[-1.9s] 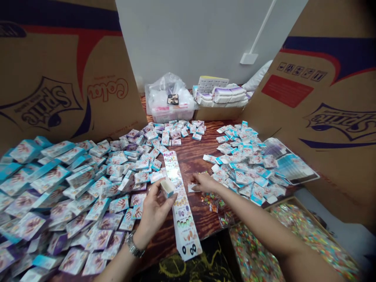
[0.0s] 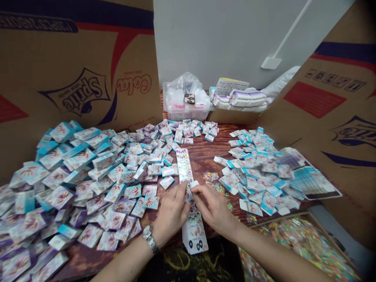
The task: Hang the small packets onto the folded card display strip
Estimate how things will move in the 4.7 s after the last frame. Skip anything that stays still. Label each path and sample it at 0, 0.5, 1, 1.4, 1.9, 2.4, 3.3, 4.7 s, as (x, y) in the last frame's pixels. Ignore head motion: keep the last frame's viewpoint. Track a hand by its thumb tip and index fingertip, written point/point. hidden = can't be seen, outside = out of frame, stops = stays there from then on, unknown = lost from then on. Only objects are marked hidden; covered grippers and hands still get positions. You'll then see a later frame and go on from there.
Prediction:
nail sticker strip: (193, 222) (193, 222) (193, 222) (193, 222) (193, 222) (193, 222) (186, 216) (197, 178)
left hand: (185, 200)/(189, 182) (187, 203)/(194, 189) (187, 201)/(189, 179) (185, 198)/(183, 176) (174, 185)/(172, 169) (188, 212)/(192, 198) (184, 188)/(188, 188) unknown
right hand: (196, 196)/(192, 193) (196, 193)/(195, 179) (195, 189)/(191, 186) (194, 201)/(186, 187) (188, 198)/(182, 176) (189, 195)/(182, 176) (202, 253)/(190, 251) (194, 181)/(193, 183)

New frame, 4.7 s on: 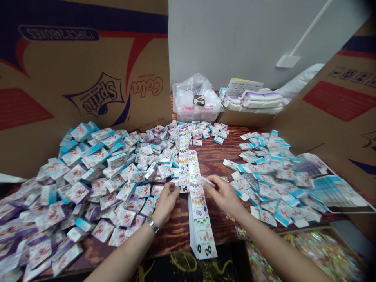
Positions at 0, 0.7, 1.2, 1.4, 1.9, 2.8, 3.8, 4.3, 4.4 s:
nail sticker strip: (207, 182) (209, 186) (213, 213) (214, 222) (215, 220) (246, 190) (255, 228) (243, 209) (234, 212)
nail sticker strip: hidden (196, 188) (199, 211) (200, 221) (203, 206) (201, 185) stops
small blue and white box: hidden hidden hidden hidden hidden hidden (205, 191) (197, 196) (198, 197)
right hand: (203, 184)/(202, 187) (204, 188)/(202, 189) (206, 214)/(208, 218) (209, 224)/(210, 228) (211, 220)/(211, 224) (244, 192)/(241, 191) (254, 230)/(254, 232) (242, 208)/(239, 207) (235, 212)/(233, 207)

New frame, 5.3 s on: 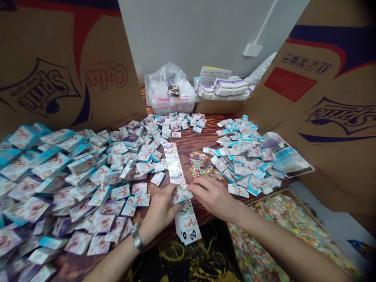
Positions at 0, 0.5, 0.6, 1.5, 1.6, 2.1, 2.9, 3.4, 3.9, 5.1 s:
nail sticker strip: (176, 174) (176, 174) (176, 174) (176, 174) (176, 174) (176, 174) (176, 174) (176, 174) (176, 174) (174, 185)
left hand: (182, 201)/(181, 188) (180, 203)/(182, 189) (180, 203)/(182, 188) (184, 202)/(187, 187) (184, 202)/(187, 190) (179, 201)/(179, 179) (150, 177)/(147, 161) (174, 205)/(178, 191) (179, 209)/(183, 196) (176, 190)/(184, 197)
right hand: (195, 192)/(189, 191) (191, 196)/(183, 195) (191, 192)/(185, 190) (191, 194)/(186, 188) (189, 193)/(187, 183) (186, 190)/(183, 188) (183, 182)/(176, 167) (179, 188)/(172, 176) (178, 183)/(175, 181) (183, 171)/(176, 168)

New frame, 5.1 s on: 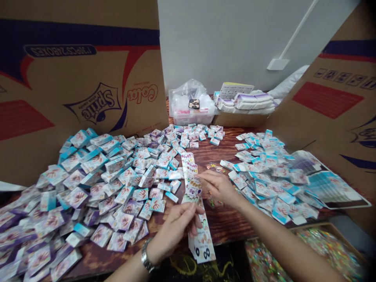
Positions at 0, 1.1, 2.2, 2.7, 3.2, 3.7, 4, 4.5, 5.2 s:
nail sticker strip: (193, 196) (193, 195) (201, 199) (224, 162) (220, 154) (223, 187) (221, 202) (213, 190) hidden
small blue and white box: hidden hidden hidden hidden (201, 190) (198, 190) (193, 197) (194, 201) (193, 203)
clear packet of colorful candy: hidden hidden hidden hidden hidden hidden (214, 203) (212, 200) (198, 197)
left hand: (194, 201)/(201, 210) (197, 204)/(201, 208) (195, 204)/(197, 198) (195, 203)/(200, 197) (210, 192)/(207, 177) (203, 196)/(197, 181) (198, 201)/(192, 188) (194, 207)/(193, 193) (191, 212)/(194, 193)
right hand: (202, 183)/(194, 178) (202, 188)/(195, 183) (198, 203)/(196, 202) (222, 162)/(222, 161) (221, 157)/(218, 158) (222, 187)/(221, 192) (221, 203)/(221, 200) (219, 193)/(211, 189) (206, 209)/(194, 207)

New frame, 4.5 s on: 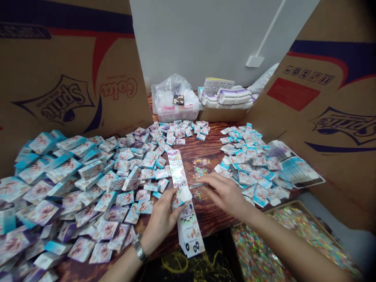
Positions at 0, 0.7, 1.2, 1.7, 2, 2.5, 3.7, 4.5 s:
small blue and white box: (181, 197) (180, 200) (182, 200) (182, 196) (183, 196) (182, 201) (178, 195) (173, 199)
clear packet of colorful candy: (198, 194) (184, 194) (184, 196) (185, 191) (184, 192) hidden hidden hidden
left hand: (182, 204)/(180, 189) (178, 209)/(181, 190) (177, 208)/(182, 190) (177, 205)/(183, 188) (178, 205)/(184, 187) (181, 206)/(186, 191) (178, 203)/(173, 181) (170, 202)/(166, 178)
right hand: (204, 187)/(197, 184) (192, 204)/(181, 204) (188, 195)/(188, 190) (186, 196)/(186, 193) (188, 193)/(188, 190) (189, 197)/(184, 192) (187, 203)/(180, 191) (183, 197)/(177, 185)

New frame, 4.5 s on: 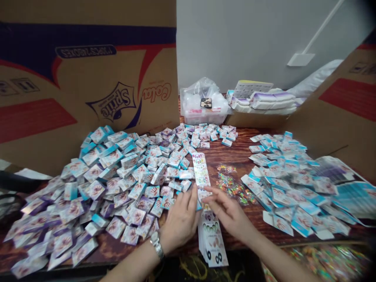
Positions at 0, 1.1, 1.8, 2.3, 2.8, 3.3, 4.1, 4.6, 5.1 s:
nail sticker strip: (208, 215) (208, 215) (203, 215) (205, 215) (203, 204) (204, 210) (181, 207) (195, 197) (203, 192)
nail sticker strip: hidden hidden hidden hidden (210, 210) (213, 192) (205, 191) stops
left hand: (194, 204)/(193, 180) (209, 219)/(213, 215) (202, 191)/(207, 192) (215, 213)/(211, 220) (209, 209)/(207, 203) (215, 226)/(212, 213) (182, 189)/(187, 190) (194, 183)/(195, 182) (204, 202)/(207, 197)
right hand: (210, 202)/(203, 189) (206, 194)/(199, 190) (227, 259)/(209, 244) (212, 196)/(215, 202) (215, 195)/(213, 186) (210, 193)/(206, 191) (203, 181)/(198, 167) (210, 220)/(199, 216) (212, 180)/(206, 175)

